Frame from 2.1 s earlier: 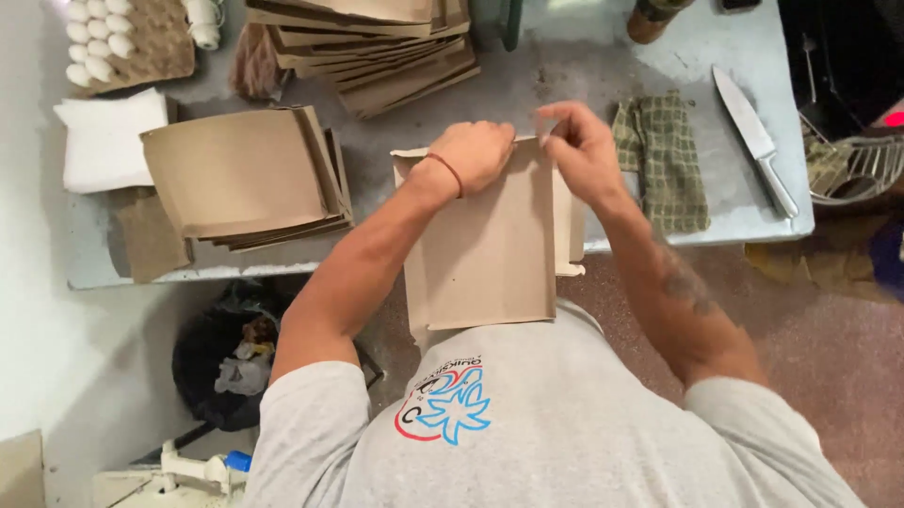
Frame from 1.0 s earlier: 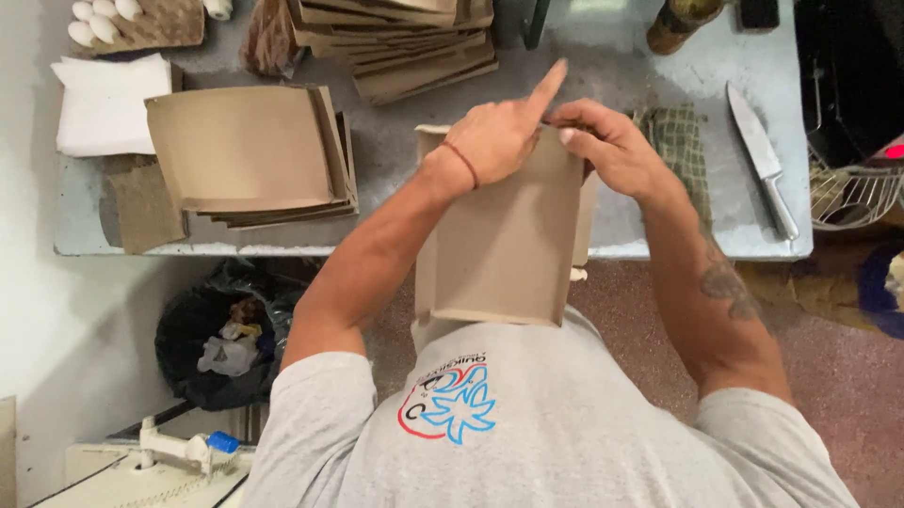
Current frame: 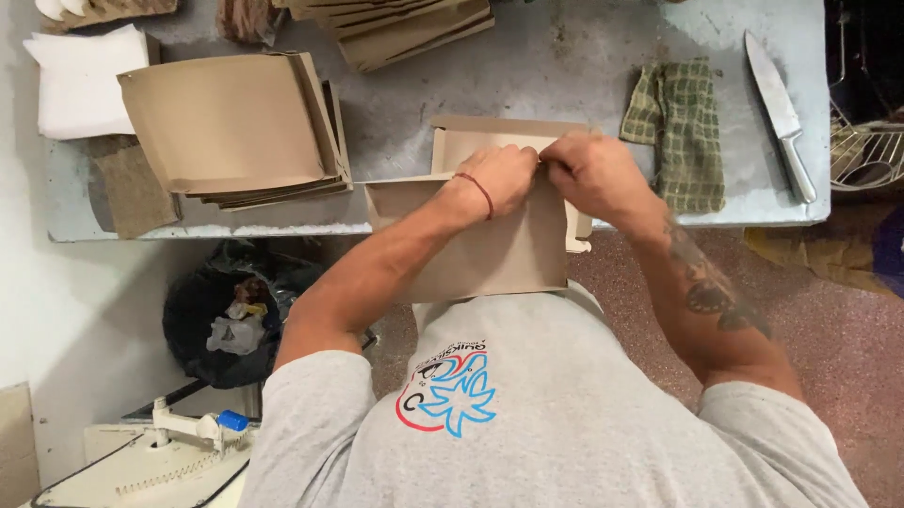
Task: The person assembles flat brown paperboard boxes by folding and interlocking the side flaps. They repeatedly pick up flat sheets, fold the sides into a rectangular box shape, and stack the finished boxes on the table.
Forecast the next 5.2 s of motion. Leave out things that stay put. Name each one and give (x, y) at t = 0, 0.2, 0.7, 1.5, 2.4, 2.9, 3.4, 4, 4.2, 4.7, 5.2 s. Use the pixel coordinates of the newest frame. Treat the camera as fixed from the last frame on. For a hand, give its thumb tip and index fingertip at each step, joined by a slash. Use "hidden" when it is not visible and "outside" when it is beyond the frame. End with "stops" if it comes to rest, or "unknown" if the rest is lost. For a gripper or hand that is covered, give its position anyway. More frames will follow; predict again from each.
brown paperboard box tray: (477, 237) (480, 234) (483, 185) (495, 207) (245, 140) (207, 127) stops
brown paperboard box tray: (508, 141) (508, 141) (508, 141) (508, 141) (508, 141) (500, 190) (513, 200) (478, 185) (473, 188) (473, 205) (511, 161)
left hand: (528, 173)/(519, 169) (531, 174)/(537, 129) (464, 88)/(456, 98) (507, 115)/(507, 118) (145, 160)/(111, 144) (416, 143)/(409, 123) (525, 151)/(529, 145) (551, 123)/(521, 130) (541, 133)/(518, 134) (534, 134)/(520, 137) (489, 83)/(462, 2)
right hand: (552, 168)/(545, 159) (556, 170)/(554, 159) (585, 159)/(573, 158) (554, 108)/(530, 105) (632, 162)/(622, 152) (583, 184)/(589, 153) (576, 175)/(580, 161) (583, 130)/(568, 122) (578, 131)/(563, 124) (557, 132)/(565, 132) (614, 92)/(593, 107)

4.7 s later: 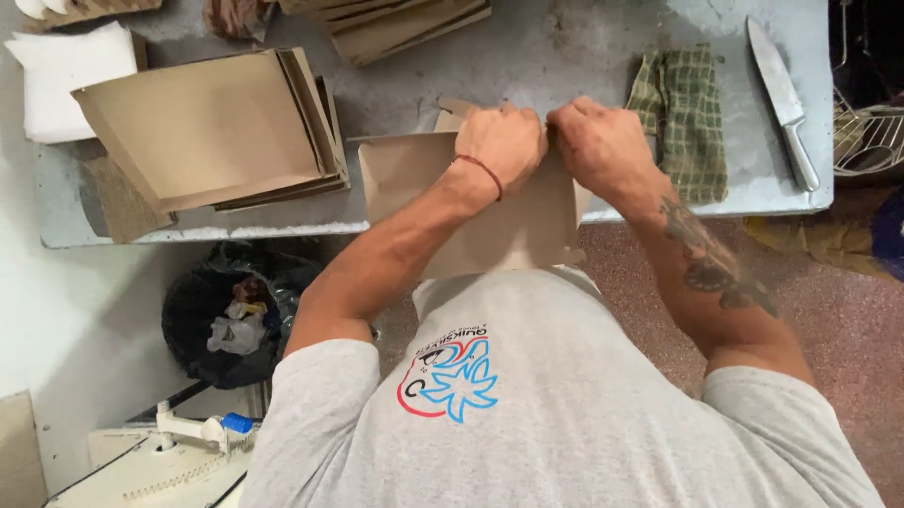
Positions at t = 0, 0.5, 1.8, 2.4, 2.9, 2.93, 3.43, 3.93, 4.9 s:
brown paperboard box tray: (473, 205) (505, 171) (458, 203) (436, 193) (439, 225) (439, 226) (428, 249) (450, 198) (269, 155)
left hand: (533, 129)/(518, 132) (486, 78)/outside (509, 88)/(524, 30) (508, 110)/(492, 114) (510, 155)/(499, 154) (511, 156)/(500, 154) (517, 145)/(492, 165) (439, 72)/(431, 88) unknown
right hand: (557, 127)/(564, 127) (615, 86)/(592, 102) (544, 84)/(537, 68) (539, 125)/(544, 98) (544, 146)/(541, 142) (544, 151)/(542, 145) (554, 157)/(552, 132) (554, 144)/(542, 135) (623, 114)/(613, 81)

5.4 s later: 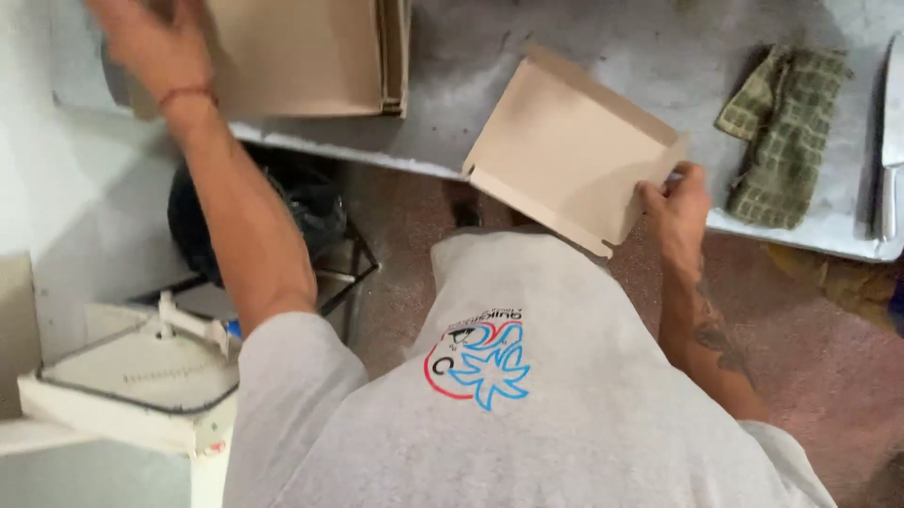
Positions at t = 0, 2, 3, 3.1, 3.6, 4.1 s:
brown paperboard box tray: (290, 45) hidden (233, 21) stops
brown paperboard box tray: (576, 150) (603, 160) (556, 177) (555, 188) (570, 196) (590, 155)
right hand: (647, 188)/(670, 172) (683, 168)/(694, 157) (704, 131)/(686, 117) (707, 137)/(685, 122) (704, 144)/(685, 128) (731, 154)/(714, 150)

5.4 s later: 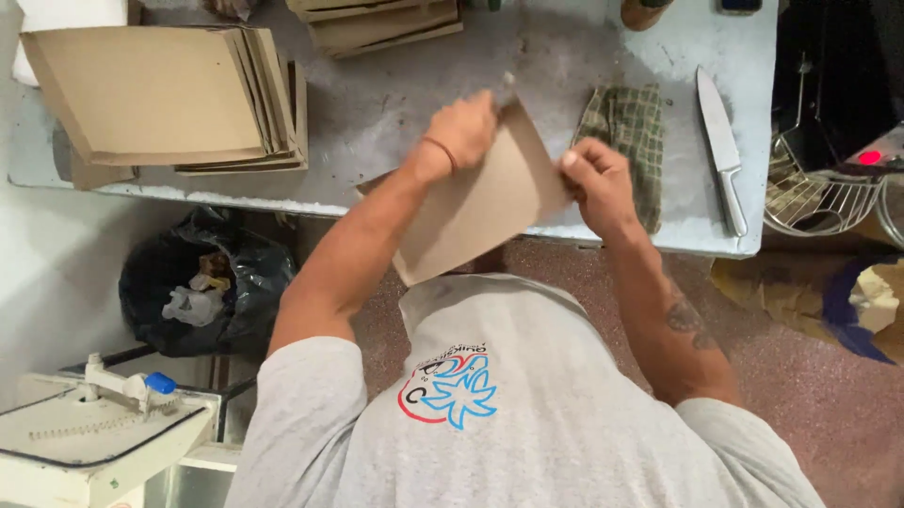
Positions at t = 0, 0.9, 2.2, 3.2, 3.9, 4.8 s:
brown paperboard box tray: (466, 195) (481, 249) (501, 217) (472, 176) stops
brown paperboard box lid: hidden hidden hidden hidden outside (528, 63)
left hand: (492, 121)/(487, 129) (528, 198)/(526, 187) (489, 129)/(502, 116) (347, 137)/(345, 116) (277, 99)/(254, 56) (448, 126)/(429, 82)
right hand: (560, 160)/(565, 154) (552, 203)/(558, 196) (590, 119)/(568, 107) (426, 19)/(423, 21) outside/(522, 24) (570, 111)/(580, 102)

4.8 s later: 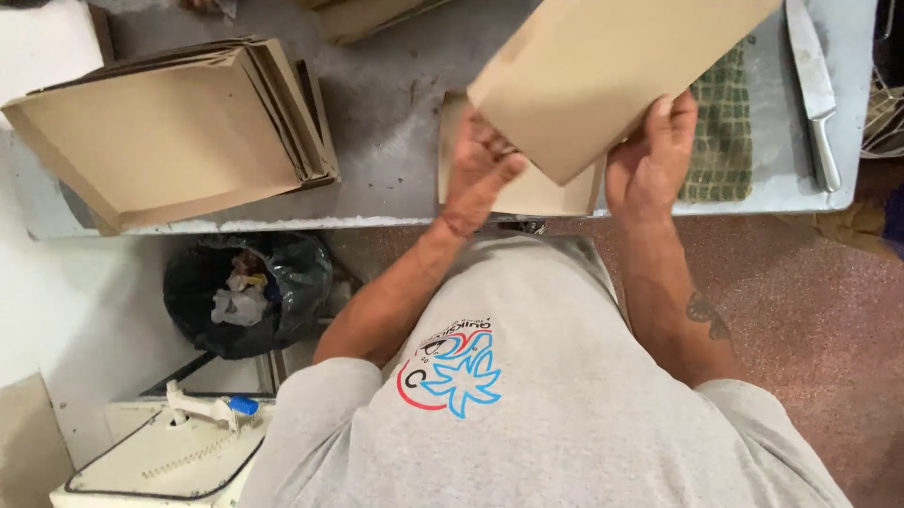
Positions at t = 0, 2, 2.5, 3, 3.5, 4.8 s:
brown paperboard box tray: (153, 141) (153, 141) (128, 131) (523, 136) hidden hidden
brown paperboard box lid: (614, 63) (519, 149) (519, 149) hidden hidden hidden
brown paperboard box lid: hidden hidden hidden (747, 29) (535, 140) (522, 148)
left hand: (517, 147)/(481, 88) (164, 192)/(138, 192) (24, 203)/(54, 215) (435, 174)/(418, 134) (449, 105)/(451, 93) (440, 149)/(432, 155)
right hand: (657, 105)/(666, 88) (575, 119)/(592, 130) unknown

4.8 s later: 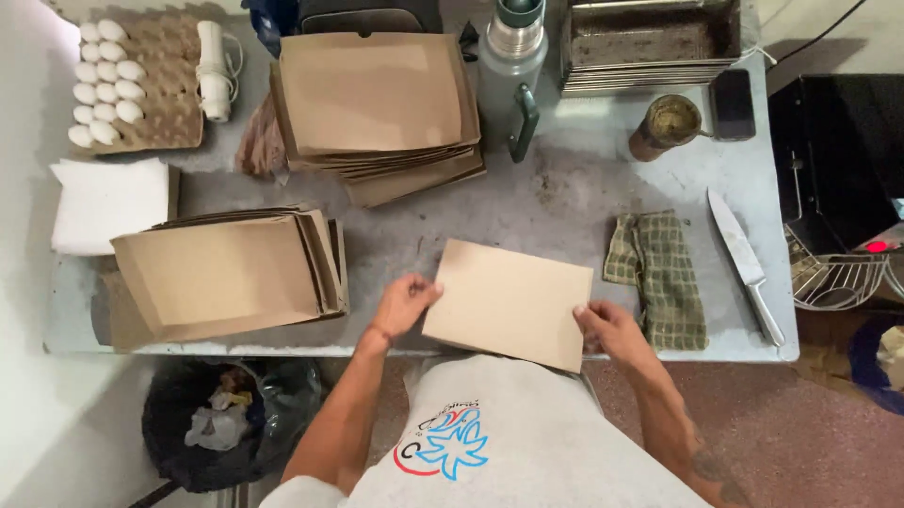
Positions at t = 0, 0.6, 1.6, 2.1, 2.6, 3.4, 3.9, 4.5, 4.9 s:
brown paperboard box tray: (219, 275) (219, 275) (216, 270) (144, 288) (512, 284) hidden hidden hidden hidden
brown paperboard box lid: (508, 303) (507, 295) (469, 327) (469, 327) (469, 327) (469, 327) hidden hidden hidden
brown paperboard box lid: (373, 93) (373, 93) (389, 135) (544, 111) (675, 276) (546, 288) (536, 292) (519, 306) (525, 303)
left hand: (440, 290)/(432, 293) (438, 328)/(433, 334) (126, 298)/(132, 310) (37, 327)/(8, 319) (425, 299)/(412, 275) (490, 251)/(486, 234) (476, 249)/(457, 239) (441, 321)/(438, 332) (440, 331)/(438, 344)
right hand: (576, 308)/(579, 315) (582, 339)/(587, 336) (389, 142)/(386, 136) (625, 97)/(613, 83) (778, 295)/(760, 250) (631, 253)/(611, 240) (610, 272)/(615, 270) (595, 332)/(594, 345) (608, 340)/(607, 351)

